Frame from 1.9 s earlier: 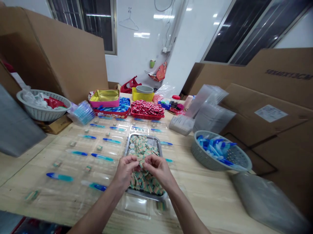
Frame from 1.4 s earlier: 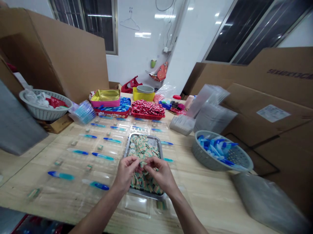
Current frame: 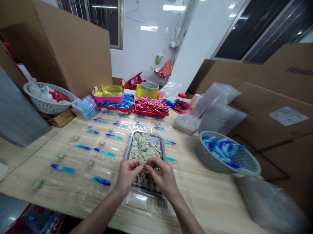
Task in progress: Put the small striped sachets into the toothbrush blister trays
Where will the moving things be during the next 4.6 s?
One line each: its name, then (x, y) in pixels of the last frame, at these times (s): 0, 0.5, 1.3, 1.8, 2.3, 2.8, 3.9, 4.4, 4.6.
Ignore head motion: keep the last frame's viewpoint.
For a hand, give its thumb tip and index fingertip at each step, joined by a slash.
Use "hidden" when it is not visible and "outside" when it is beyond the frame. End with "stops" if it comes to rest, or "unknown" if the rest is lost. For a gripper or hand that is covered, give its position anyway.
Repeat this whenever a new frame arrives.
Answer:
small stack of striped sachets: (144, 166) (137, 170) (135, 166) (139, 166) (139, 167) (139, 166) (79, 184) (67, 197) (66, 198)
left hand: (146, 166)/(145, 165) (142, 168)/(141, 169) (139, 164)/(139, 166) (141, 165)/(140, 167) (142, 166)/(144, 168) (144, 170)/(144, 166) (29, 197)/(43, 192) (35, 198)/(53, 190) (37, 197)/(55, 189)
right hand: (146, 165)/(146, 164) (149, 158)/(144, 157) (147, 147)/(146, 147) (143, 165)/(143, 166) (142, 165)/(142, 171) (144, 168)/(141, 164) (82, 183)/(83, 180) (72, 194)/(71, 195) (71, 197)/(69, 197)

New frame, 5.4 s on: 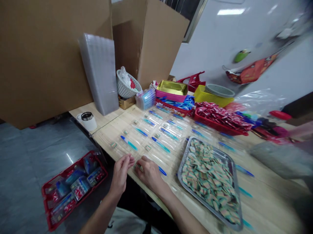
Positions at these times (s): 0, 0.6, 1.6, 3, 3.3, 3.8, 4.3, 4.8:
small stack of striped sachets: hidden hidden hidden (205, 173) (190, 168) (190, 168) (206, 177) (208, 179)
left hand: (130, 156)/(132, 156) (131, 156)/(133, 155) (203, 170)/(209, 174) (203, 172)/(203, 173) (191, 168)/(192, 170) (190, 170)/(191, 171) (207, 181)/(204, 179) (210, 185)/(207, 180)
right hand: (138, 168)/(137, 168) (139, 166)/(138, 167) (225, 182)/(210, 175) (212, 175)/(213, 178) (200, 180)/(197, 177) (205, 183)/(198, 184) (210, 180)/(217, 185) (215, 184)/(217, 186)

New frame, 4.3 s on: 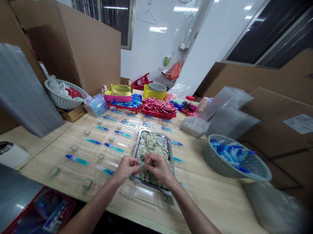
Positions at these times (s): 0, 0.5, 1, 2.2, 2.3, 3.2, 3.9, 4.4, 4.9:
small stack of striped sachets: (142, 164) (143, 166) (141, 160) (146, 157) (145, 163) (128, 192) (128, 188) (128, 189) (129, 191)
left hand: (142, 168)/(142, 167) (143, 170)/(142, 167) (144, 164)/(142, 163) (127, 153)/(127, 153) (124, 155)/(124, 155) (115, 175)/(116, 173) (120, 177)/(120, 175) (141, 174)/(145, 172) (145, 164)/(145, 164)
right hand: (145, 165)/(148, 168) (148, 167)/(148, 169) (142, 162)/(142, 161) (145, 157)/(146, 156) (145, 163)/(146, 163) (130, 192)/(128, 196) (131, 193)/(129, 197) (150, 176)/(148, 177) (154, 162)/(153, 164)

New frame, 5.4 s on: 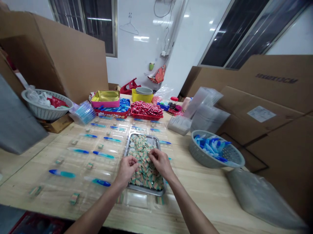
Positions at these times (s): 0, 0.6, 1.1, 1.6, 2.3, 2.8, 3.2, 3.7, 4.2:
small stack of striped sachets: (137, 162) (143, 157) (140, 161) (143, 159) (142, 163) (143, 164) (143, 167) (159, 184) (170, 165)
left hand: (141, 164)/(138, 164) (144, 158)/(142, 158) (144, 160)/(140, 161) (144, 160)/(142, 159) (140, 163)/(140, 159) (142, 168)/(143, 165) (145, 170)/(143, 167) (163, 190)/(160, 186) (122, 154)/(124, 155)
right hand: (149, 155)/(149, 157) (145, 155)/(147, 156) (148, 153)/(148, 154) (142, 159)/(146, 161) (143, 166)/(144, 166) (144, 165)/(145, 166) (145, 167)/(145, 166) (161, 185)/(163, 184) (169, 164)/(171, 164)

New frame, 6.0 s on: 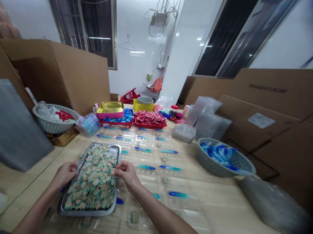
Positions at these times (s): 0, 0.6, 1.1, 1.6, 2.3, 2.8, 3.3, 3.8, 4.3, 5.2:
small stack of striped sachets: (114, 172) (134, 175) stops
left hand: (77, 172)/(78, 169) (78, 164)/(75, 161) (129, 196)/(133, 195) (132, 201)/(136, 195) (133, 198)/(137, 196) (134, 196)/(137, 193) (134, 197)/(136, 196) (134, 197)/(136, 195) (93, 190)/(96, 190) (85, 180)/(85, 182)
right hand: (114, 170)/(117, 168) (137, 175)/(136, 172) (137, 178)/(134, 178) (136, 178)/(136, 180) (138, 178)/(135, 179) (137, 179)/(137, 181) (138, 176)/(135, 178) (137, 177)/(136, 182) (109, 183)/(106, 183) (89, 182)/(94, 177)

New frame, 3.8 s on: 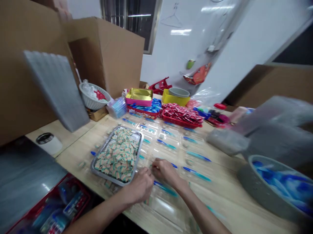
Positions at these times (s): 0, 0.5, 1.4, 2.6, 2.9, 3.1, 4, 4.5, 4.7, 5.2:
small stack of striped sachets: hidden hidden (112, 153) (118, 151) (118, 151) (118, 151) (118, 153) (151, 143) (159, 145) (157, 147)
left hand: (150, 184)/(152, 184) (116, 164)/(118, 165) (111, 153)/(111, 155) (120, 154)/(118, 148) (120, 155)/(119, 149) (117, 155)/(120, 152) (115, 157)/(119, 155) (126, 153)/(124, 148) (126, 153)/(123, 150) (125, 152)/(121, 150)
right hand: (156, 168)/(154, 171) (130, 163)/(127, 162) (114, 156)/(118, 154) (119, 153)/(120, 151) (119, 153)/(119, 148) (120, 154)/(117, 148) (121, 155)/(115, 155) (151, 145)/(150, 144) (161, 146)/(160, 146) (160, 149)/(158, 149)

